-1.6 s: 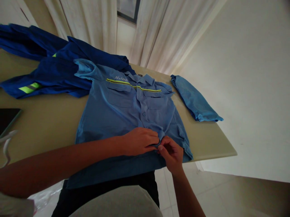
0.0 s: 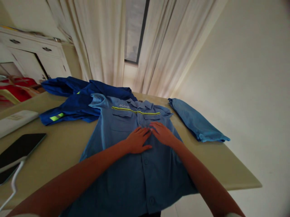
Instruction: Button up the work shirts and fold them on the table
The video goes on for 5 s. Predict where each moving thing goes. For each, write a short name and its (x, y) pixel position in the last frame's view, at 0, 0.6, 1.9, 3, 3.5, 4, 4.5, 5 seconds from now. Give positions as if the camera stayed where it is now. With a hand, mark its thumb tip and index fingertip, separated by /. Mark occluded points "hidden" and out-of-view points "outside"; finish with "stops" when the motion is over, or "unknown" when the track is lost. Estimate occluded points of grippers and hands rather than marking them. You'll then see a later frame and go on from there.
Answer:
light blue work shirt: (136, 142) (135, 138) (138, 135) (137, 140) stops
left hand: (153, 147)/(152, 132) (150, 159)/(153, 142) (134, 108)/(135, 109) (128, 106)/(128, 105) (133, 106)/(137, 102) (149, 121)/(150, 114) (149, 120)/(151, 112) (147, 118)/(148, 116)
right hand: (152, 129)/(148, 126) (136, 119)/(137, 112) (152, 112)/(153, 101) (153, 114)/(152, 111) (151, 116)/(150, 110) (168, 112)/(173, 110) (173, 110)/(170, 104) (159, 126)/(155, 122)

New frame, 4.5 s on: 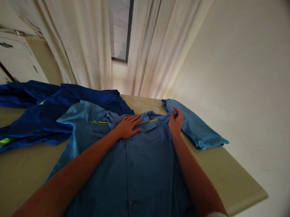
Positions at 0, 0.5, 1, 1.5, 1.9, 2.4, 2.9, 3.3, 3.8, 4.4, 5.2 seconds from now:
light blue work shirt: (127, 156) (127, 156) (126, 158) (127, 159) (125, 159) (126, 159) (124, 158) (126, 157) (127, 156) (123, 160) (125, 158)
left hand: (140, 129)/(143, 119) (137, 128)/(139, 124) (138, 127)/(138, 125) (137, 127)/(137, 126) (123, 119)/(120, 116) (107, 109)/(102, 112) (138, 117)/(137, 114) (140, 115)/(140, 111) (80, 112)/(67, 108) (89, 105)/(94, 108) (98, 116)/(97, 109)
right hand: (167, 116)/(164, 109) (152, 136)/(147, 131) (151, 136)/(148, 134) (151, 133)/(148, 136) (150, 132)/(150, 136) (148, 133)/(148, 134) (146, 137)/(147, 136) (146, 136)/(147, 135) (147, 134)/(147, 134) stops

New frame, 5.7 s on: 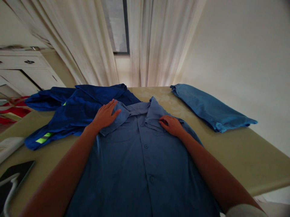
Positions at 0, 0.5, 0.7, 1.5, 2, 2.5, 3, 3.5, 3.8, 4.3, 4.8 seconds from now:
light blue work shirt: (140, 145) (141, 143) (140, 145) (139, 151) (141, 152) (142, 150) (139, 152) (141, 153) (141, 149) (138, 149) (134, 144)
left hand: (119, 111)/(117, 102) (120, 127)/(120, 114) (110, 118)/(111, 119) (119, 145)/(120, 134) (143, 127)/(142, 120) (153, 102)/(150, 103) (148, 111)/(144, 103) (152, 109)/(147, 109) (143, 98)/(140, 97) (119, 112)/(116, 112) (112, 120)/(108, 110)
right hand: (160, 122)/(159, 121) (155, 131)/(155, 121) (158, 127)/(157, 124) (160, 122)/(159, 122) (166, 128)/(168, 130) (156, 138)/(160, 138) (172, 120)/(175, 120) (176, 120)/(175, 119) (176, 118)/(176, 118) (152, 105)/(156, 109) (150, 118)/(151, 109)

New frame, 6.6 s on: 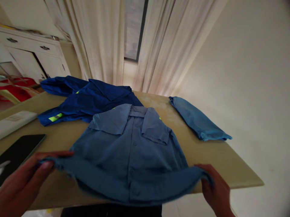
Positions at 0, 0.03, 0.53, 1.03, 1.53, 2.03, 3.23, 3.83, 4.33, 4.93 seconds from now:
light blue work shirt: (130, 151) (131, 148) (133, 124) (130, 146) (128, 145) (129, 146) (204, 116) (197, 121) stops
dark blue work shirt with reflective stripe: (101, 98) (101, 98) (101, 98) (101, 98) (101, 98) (101, 98) (101, 98) (108, 98) (136, 135) (131, 124)
right hand: (203, 175)/(196, 168) (201, 163)/(195, 158) (177, 127)/(177, 128) (182, 155)/(180, 147) (165, 124)/(165, 122) (148, 128)/(145, 119) (185, 103)/(182, 95) (158, 120)/(159, 117) (166, 118)/(166, 116) (161, 119)/(165, 112)

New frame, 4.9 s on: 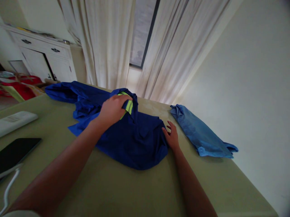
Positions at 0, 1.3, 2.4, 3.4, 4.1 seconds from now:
dark blue work shirt with reflective stripe: (131, 134) (134, 137) (133, 137) (130, 182) (142, 144)
left hand: (125, 111)/(129, 103) (130, 126)/(130, 116) (124, 121)/(127, 116) (116, 175)/(123, 167) (121, 108)/(120, 94)
right hand: (163, 128)/(167, 121) (160, 132)/(162, 128) (154, 135)/(156, 128) (145, 143)/(152, 124) unknown

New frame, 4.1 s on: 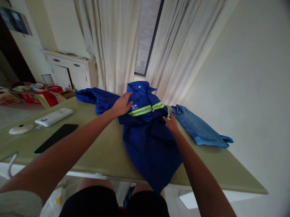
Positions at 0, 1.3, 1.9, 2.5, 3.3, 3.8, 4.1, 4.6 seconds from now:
dark blue work shirt with reflective stripe: (147, 133) (132, 151) (136, 149) (133, 146) (140, 144) (141, 147) stops
left hand: (132, 103)/(131, 94) (113, 112)/(110, 111) (125, 120)/(125, 115) (109, 111)/(111, 105) (144, 130)/(143, 122) (144, 133)/(144, 126) (145, 124)/(145, 124) (148, 122)/(149, 123)

